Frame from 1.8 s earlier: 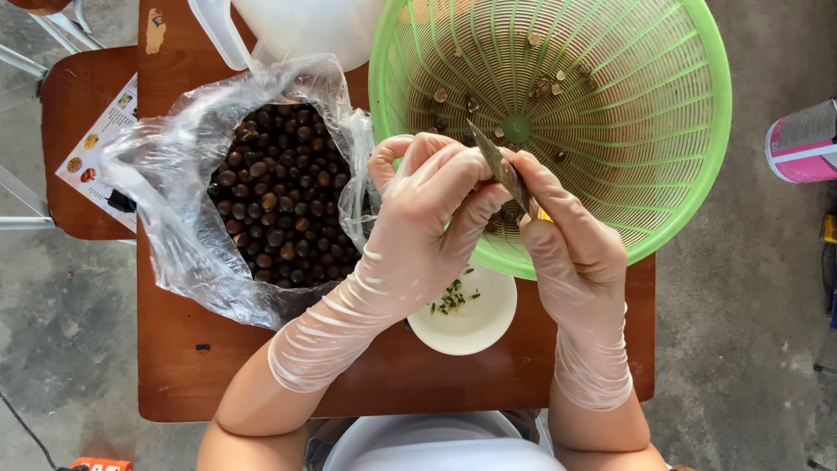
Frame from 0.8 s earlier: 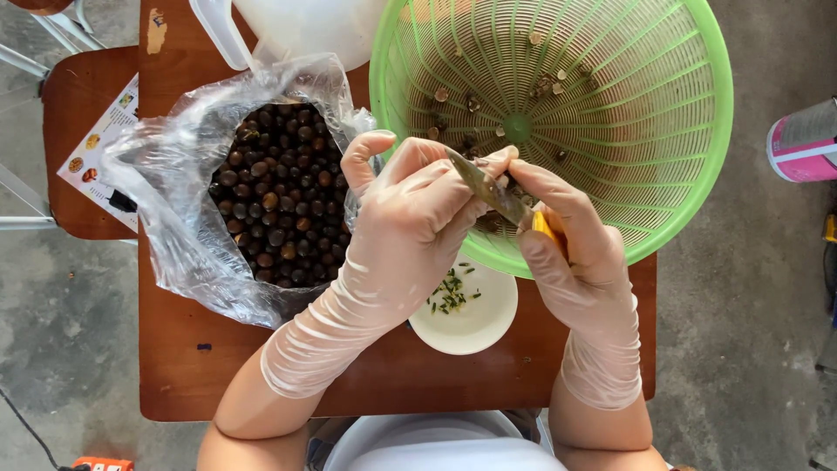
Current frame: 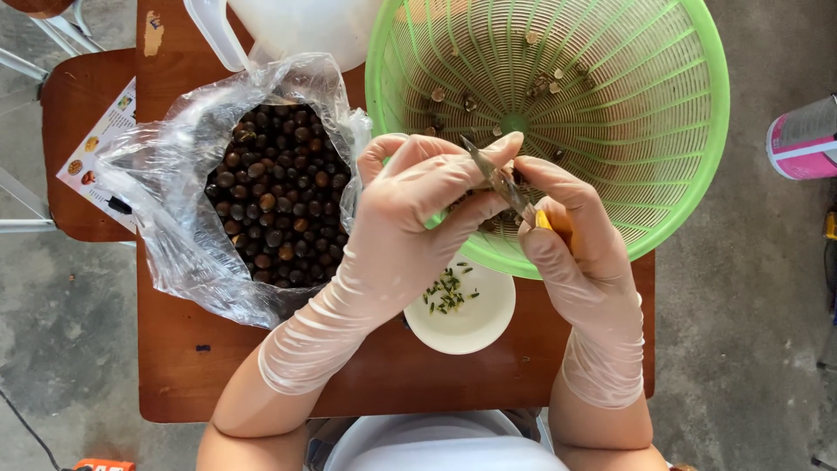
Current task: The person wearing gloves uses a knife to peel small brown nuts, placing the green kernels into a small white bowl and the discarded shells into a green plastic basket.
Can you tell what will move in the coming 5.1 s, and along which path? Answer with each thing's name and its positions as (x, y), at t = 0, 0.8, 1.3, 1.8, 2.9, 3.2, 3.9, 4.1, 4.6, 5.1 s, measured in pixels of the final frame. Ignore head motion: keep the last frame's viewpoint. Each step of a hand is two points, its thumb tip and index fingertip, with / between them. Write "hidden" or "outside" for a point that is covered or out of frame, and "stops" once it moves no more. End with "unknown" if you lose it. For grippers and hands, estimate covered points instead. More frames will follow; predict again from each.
knife with yellow handle: (515, 196) (525, 193) (582, 160) (516, 200) (553, 171) (560, 167) (545, 211) (541, 213) (541, 218) (548, 214)
small brown nut: (507, 178) (508, 179) (513, 180) (507, 175) (514, 182) (507, 176) (520, 196) (519, 196) (523, 199) (527, 199)
left hand: (500, 204)/(510, 140) (504, 201)/(509, 154) (501, 204)/(510, 162) (496, 200)/(497, 165) (503, 207)/(510, 164) (488, 184)/(513, 154) (505, 219)/(521, 159) (506, 219)/(519, 162) (513, 221)/(525, 169) (518, 224)/(522, 177)
right hand: (529, 238)/(528, 165) (540, 229)/(527, 163) (579, 204)/(563, 148) (534, 232)/(533, 166) (568, 207)/(551, 155) (565, 203)/(574, 149) (564, 263)/(544, 183) (561, 267)/(538, 181) (558, 274)/(545, 191) (560, 263)/(550, 209)

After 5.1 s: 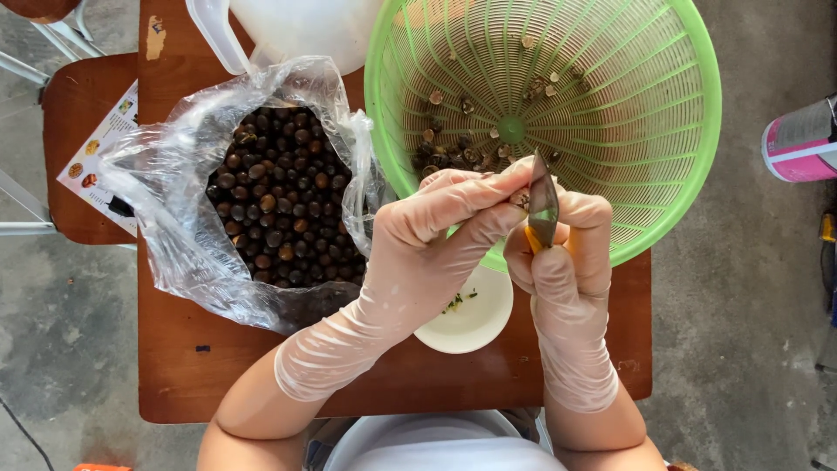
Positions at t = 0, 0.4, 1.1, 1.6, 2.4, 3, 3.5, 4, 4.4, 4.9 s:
knife with yellow handle: (543, 215) (538, 207) (519, 213) (530, 217) (570, 193) (504, 205) (451, 214) (513, 295) (510, 295) (518, 292)
small brown nut: (522, 200) (521, 196) (516, 201) (515, 199) (508, 177) (403, 235) (408, 278) (418, 275) (423, 276) (436, 289)
left hand: (513, 225)/(517, 178) (514, 221)/(519, 179) (515, 228)/(519, 203) (515, 228)/(517, 183) (506, 197)/(527, 148) (393, 251)/(427, 213) (403, 290)/(435, 264) (416, 285)/(444, 259) (420, 288)/(448, 260) (429, 296)/(460, 278)
right hand: (555, 263)/(545, 210) (552, 253)/(549, 202) (535, 254)/(551, 202) (544, 258)/(551, 199) (585, 238)/(550, 191) unknown

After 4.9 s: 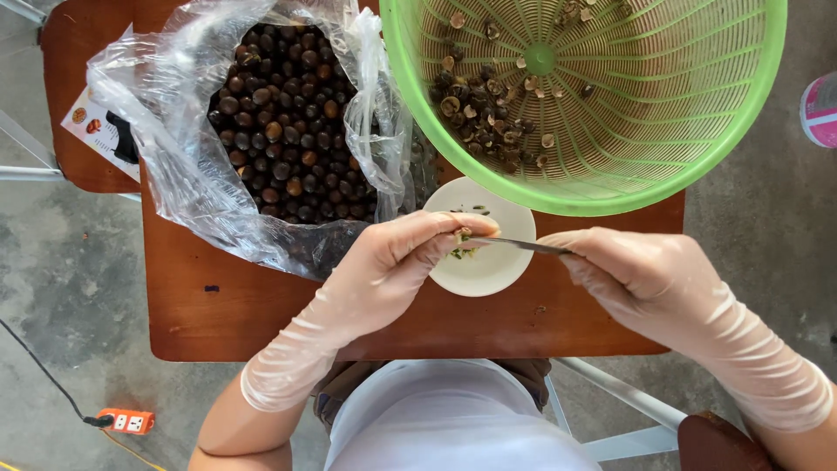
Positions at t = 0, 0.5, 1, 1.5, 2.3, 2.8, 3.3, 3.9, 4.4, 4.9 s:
knife with yellow handle: (543, 249) (549, 240) (554, 237) (565, 239) (562, 208) (421, 147) (548, 117) (662, 85) (686, 72) (678, 91)
small brown nut: (463, 235) (476, 231) (481, 226) hidden hidden hidden hidden hidden hidden hidden
left hand: (455, 242)/(488, 226) (471, 235)/(500, 233) (475, 233)/(503, 226) (419, 120)/(414, 111) (264, 67)/(255, 68) (306, 158)/(240, 97) (314, 167)/(300, 163) (296, 105)/(279, 101) (278, 141)/(267, 129) (553, 93)/(566, 36)
right hand: (565, 271)/(549, 240) (590, 236)/(561, 212) (597, 232)/(571, 207) (593, 241)/(580, 214) (587, 238)/(571, 189) (454, 191)/(415, 123) (531, 186)/(507, 110) (618, 157)/(600, 77) (709, 147)/(656, 68) (692, 160)/(660, 64)

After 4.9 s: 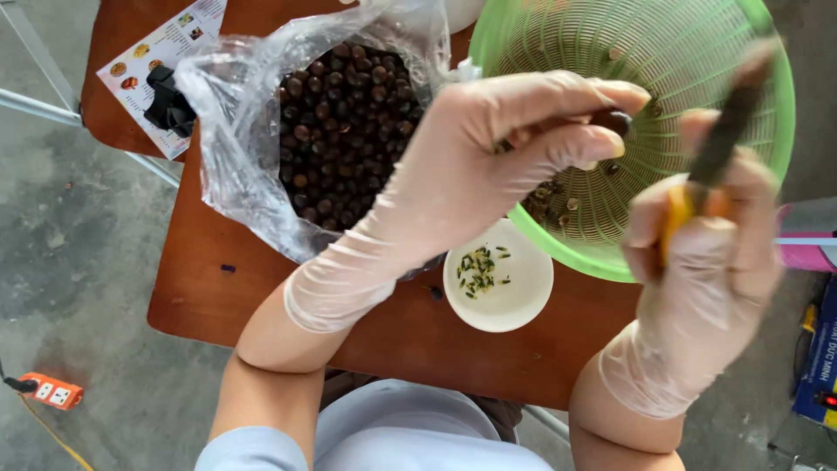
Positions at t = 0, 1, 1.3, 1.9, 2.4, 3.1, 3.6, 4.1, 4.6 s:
knife with yellow handle: (709, 164) (709, 164) (713, 169) (698, 178) (698, 178) (615, 134) (565, 164) (567, 169) (586, 168)
small dark brown nut: (611, 123) hidden hidden (415, 296) (420, 289) hidden hidden hidden (443, 272)
small brown nut: hidden hidden hidden hidden hidden (582, 119) (571, 136) (569, 144) (573, 154)
left hand: (607, 144)/(625, 99) (411, 184)/(402, 163) (411, 176)/(401, 157) (413, 307)/(411, 290) (423, 308)/(405, 288) (568, 143)/(586, 94) (552, 168)/(567, 124) (550, 176)/(553, 147) (566, 180)/(560, 145)
right hand: (717, 223)/(694, 138) (732, 197)/(694, 141) (727, 200)/(697, 138) (710, 186)/(684, 135) (714, 195)/(669, 189) (632, 189)/(623, 117) (576, 207)/(593, 139) (575, 206)/(583, 159) (600, 196)/(591, 174)

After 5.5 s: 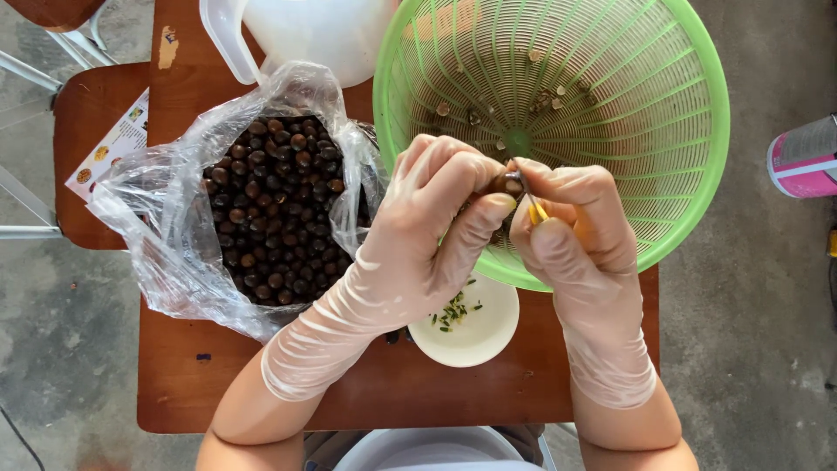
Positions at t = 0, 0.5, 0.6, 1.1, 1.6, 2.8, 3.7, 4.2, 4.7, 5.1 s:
knife with yellow handle: (528, 194) (506, 198) (509, 191) (511, 199) (511, 194) (507, 190) (512, 180) (531, 180) (513, 182) (531, 177)
left hand: (508, 205)/(488, 192) (507, 209)/(490, 193) (507, 208)/(494, 197) (502, 221)/(500, 213) (507, 209)/(482, 188) (513, 208)/(486, 188) (516, 193)/(494, 173) (518, 205)/(506, 182) (512, 192)/(484, 180) (514, 200)/(502, 180)
right hand: (550, 232)/(529, 186) (526, 238)/(523, 167) (529, 236)/(525, 170) (536, 236)/(532, 187) (537, 236)/(525, 176) (530, 236)/(520, 174) (540, 229)/(526, 162) (567, 218)/(538, 188) (538, 229)/(522, 156) (564, 212)/(528, 168)

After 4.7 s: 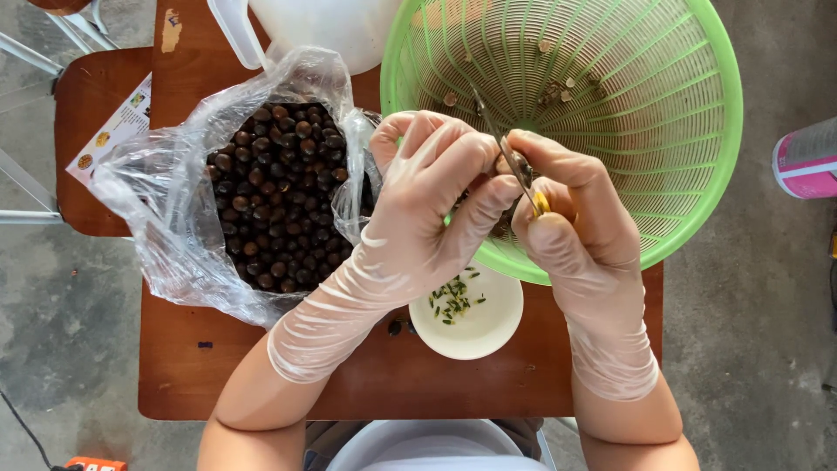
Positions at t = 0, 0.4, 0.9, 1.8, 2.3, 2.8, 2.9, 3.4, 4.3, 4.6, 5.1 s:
knife with yellow handle: (519, 175) (538, 171) (515, 177) (520, 173) (521, 171) (517, 164) (514, 167) (538, 180) (515, 208) (522, 201) (522, 180)
left hand: (518, 185)/(490, 173) (520, 193)/(508, 173) (518, 181)/(485, 172) (522, 189)/(492, 169) (514, 182)/(491, 168) (517, 182)/(489, 177) (511, 178)/(484, 170) (505, 182)/(499, 151) (468, 185)/(489, 155) (493, 191)/(489, 158) (502, 188)/(490, 164)
right hand: (544, 223)/(529, 149) (571, 206)/(534, 162) (545, 242)/(528, 148) (547, 231)/(533, 152) (548, 222)/(528, 151) (537, 219)/(534, 149) (538, 226)/(534, 144) (554, 206)/(531, 145) (520, 239)/(528, 150) (533, 236)/(531, 159) (541, 221)/(530, 150)

